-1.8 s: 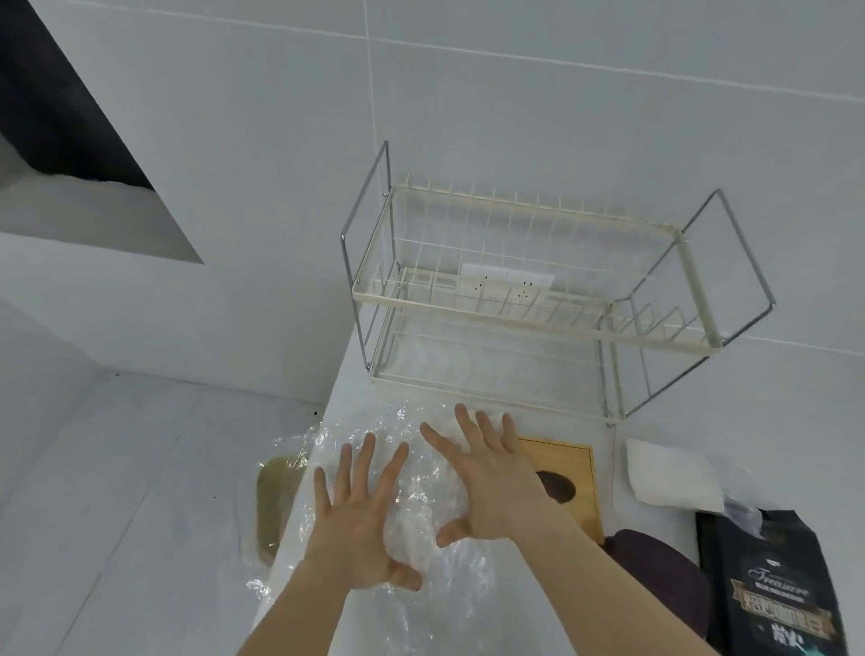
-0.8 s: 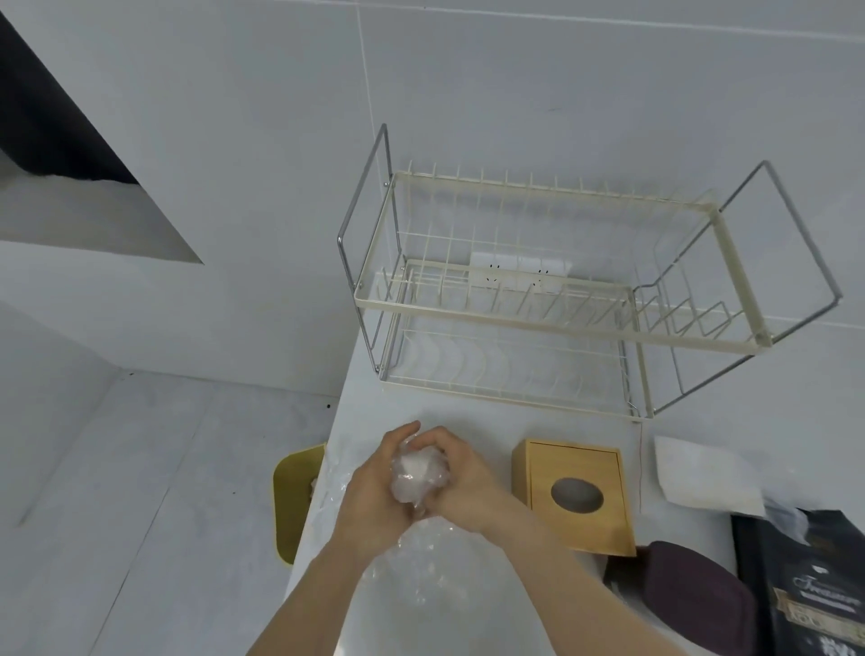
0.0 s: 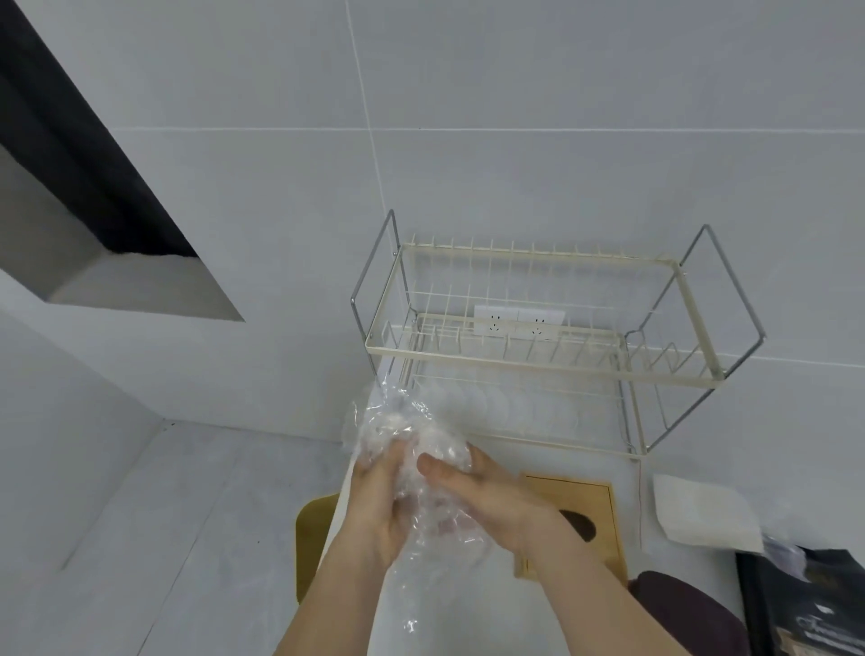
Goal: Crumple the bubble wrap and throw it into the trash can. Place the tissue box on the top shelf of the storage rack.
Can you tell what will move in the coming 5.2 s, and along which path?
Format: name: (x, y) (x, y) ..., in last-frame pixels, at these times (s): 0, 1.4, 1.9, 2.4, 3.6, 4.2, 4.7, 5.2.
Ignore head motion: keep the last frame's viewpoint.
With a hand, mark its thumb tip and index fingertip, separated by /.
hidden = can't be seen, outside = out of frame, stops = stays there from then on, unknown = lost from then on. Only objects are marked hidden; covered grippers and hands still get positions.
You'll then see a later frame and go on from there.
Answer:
clear plastic bubble wrap: (419, 471) (350, 474) (268, 457) (271, 496) (266, 491) hidden hidden hidden
left hand: (419, 436)/(425, 427) (314, 445)/(311, 446) (258, 479)/(239, 436) (276, 504)/(260, 490) (266, 478)/(251, 453) (338, 473)/(320, 434) (534, 525)/(492, 471) (554, 555)/(528, 531)
right hand: (410, 462)/(412, 438) (337, 526)/(342, 416) (297, 472)/(284, 444) (285, 493)/(279, 475) (267, 467)/(289, 436) (372, 494)/(394, 435) (575, 523)/(619, 471) (571, 557)/(606, 516)

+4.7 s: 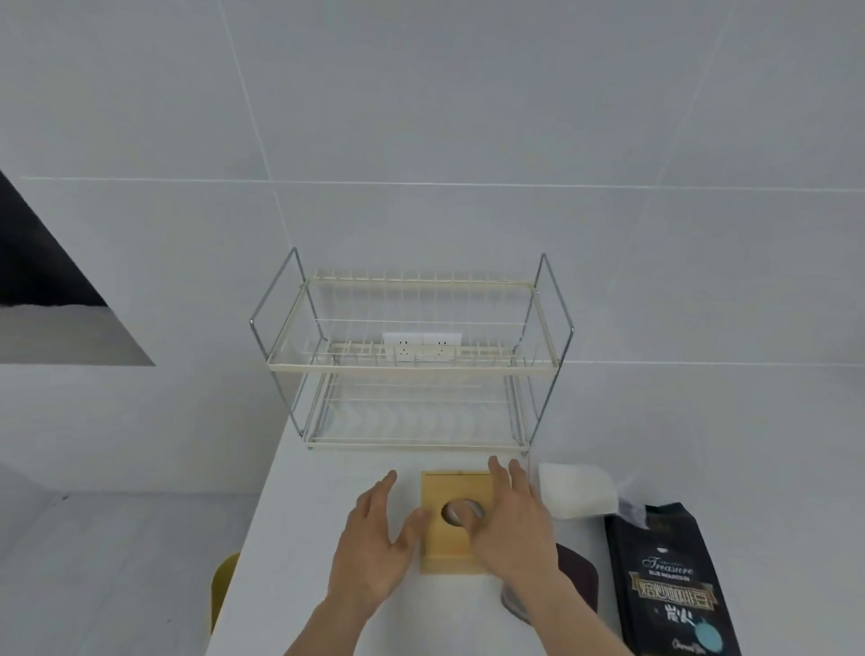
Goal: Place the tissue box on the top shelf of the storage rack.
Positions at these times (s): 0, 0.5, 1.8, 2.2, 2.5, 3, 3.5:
wooden tissue box: (457, 522) (458, 518) hidden hidden (351, 356) stops
left hand: (421, 506)/(390, 469) (446, 537)/(428, 524) unknown
right hand: (456, 500)/(494, 453) (460, 535)/(492, 499) unknown

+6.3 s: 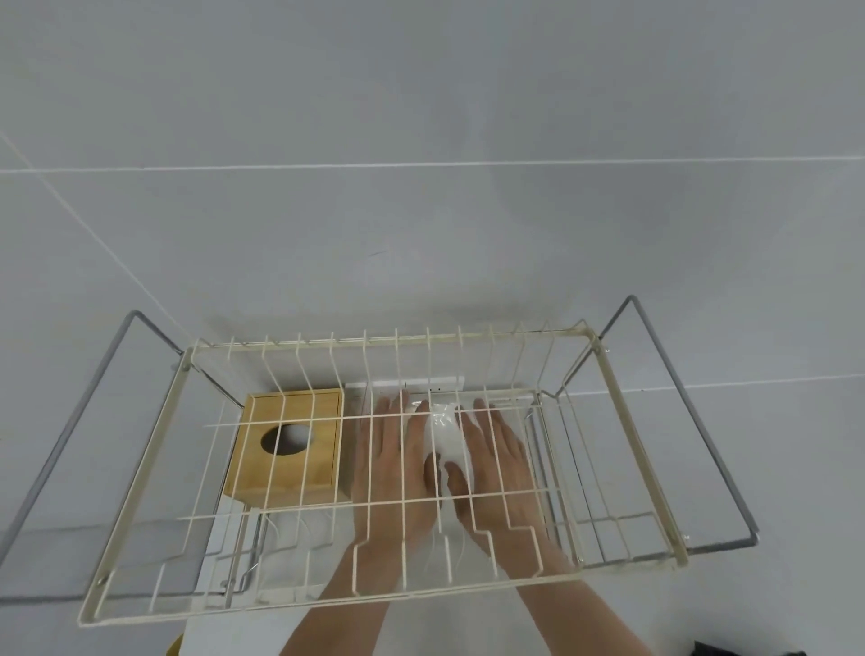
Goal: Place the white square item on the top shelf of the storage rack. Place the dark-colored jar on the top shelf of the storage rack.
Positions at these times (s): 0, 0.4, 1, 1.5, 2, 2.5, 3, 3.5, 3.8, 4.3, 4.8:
dark Hershey's cocoa jar: outside outside outside outside outside outside (630, 617) (370, 410) (295, 381) stops

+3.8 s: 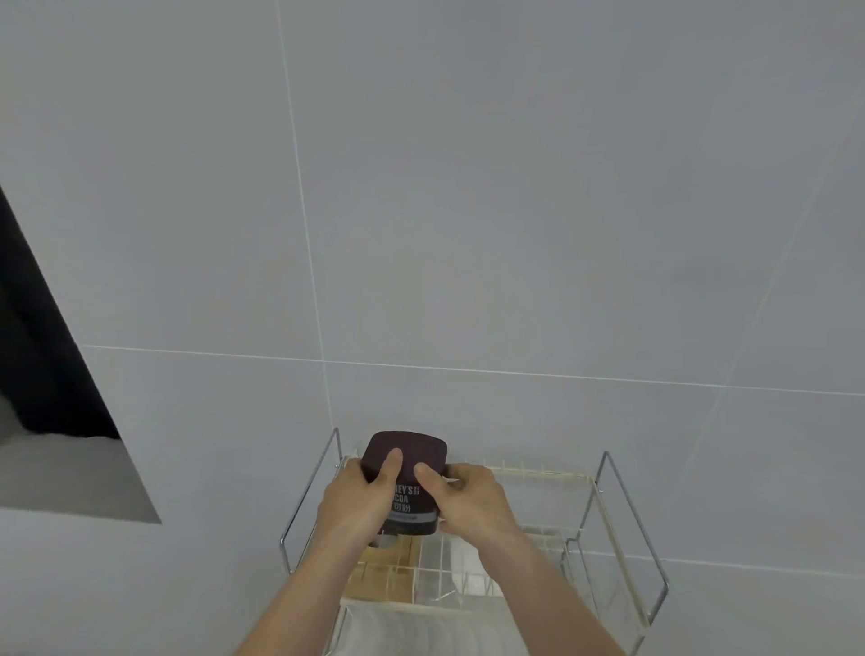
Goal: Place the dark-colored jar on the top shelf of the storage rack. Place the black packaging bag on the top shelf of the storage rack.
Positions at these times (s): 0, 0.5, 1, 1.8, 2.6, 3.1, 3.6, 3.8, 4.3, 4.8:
dark Hershey's cocoa jar: (406, 482) (399, 486) (396, 489) (353, 474) (360, 487) stops
black coffee bag: outside outside outside outside outside outside outside outside (799, 638) (617, 395)
left hand: (395, 448)/(380, 469) (395, 464)/(368, 430) (385, 512)/(398, 454) (403, 513)/(395, 451) outside/(679, 631) outside outside outside outside/(819, 649) (607, 430)/(598, 384)
right hand: (414, 465)/(422, 481) (406, 470)/(406, 473) (410, 481)/(397, 479) (434, 483)/(446, 468) outside/(778, 641) outside outside outside outside (668, 428)/(693, 397)

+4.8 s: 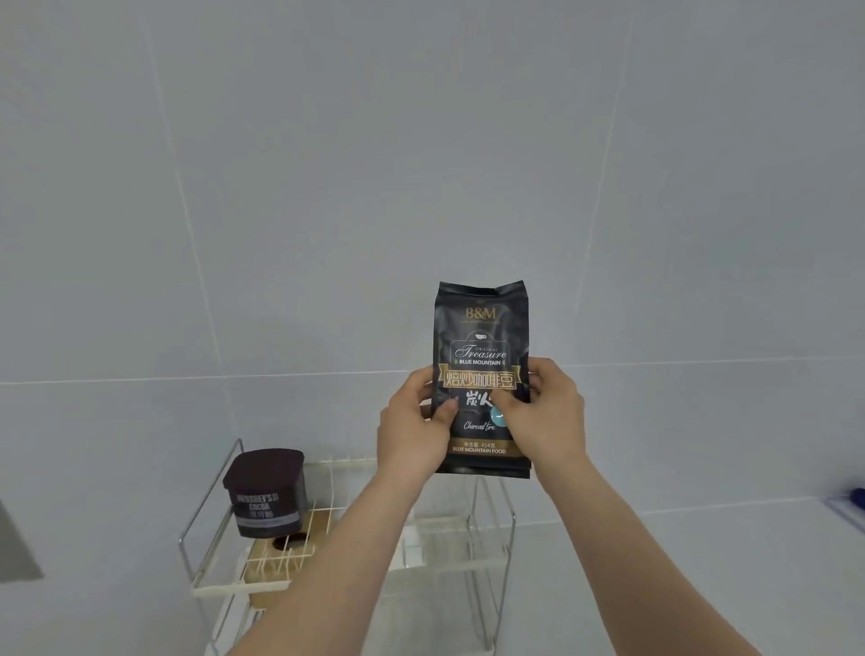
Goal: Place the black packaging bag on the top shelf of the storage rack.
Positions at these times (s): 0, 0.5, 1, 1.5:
black coffee bag: (481, 380) (361, 400) (374, 438) (384, 442)
left hand: (452, 400)/(445, 366) (350, 434)/(336, 409) (357, 477)/(345, 457) (380, 485)/(356, 453)
right hand: (492, 392)/(508, 367) (388, 428)/(403, 403) (400, 468)/(414, 445) (395, 488)/(413, 469)

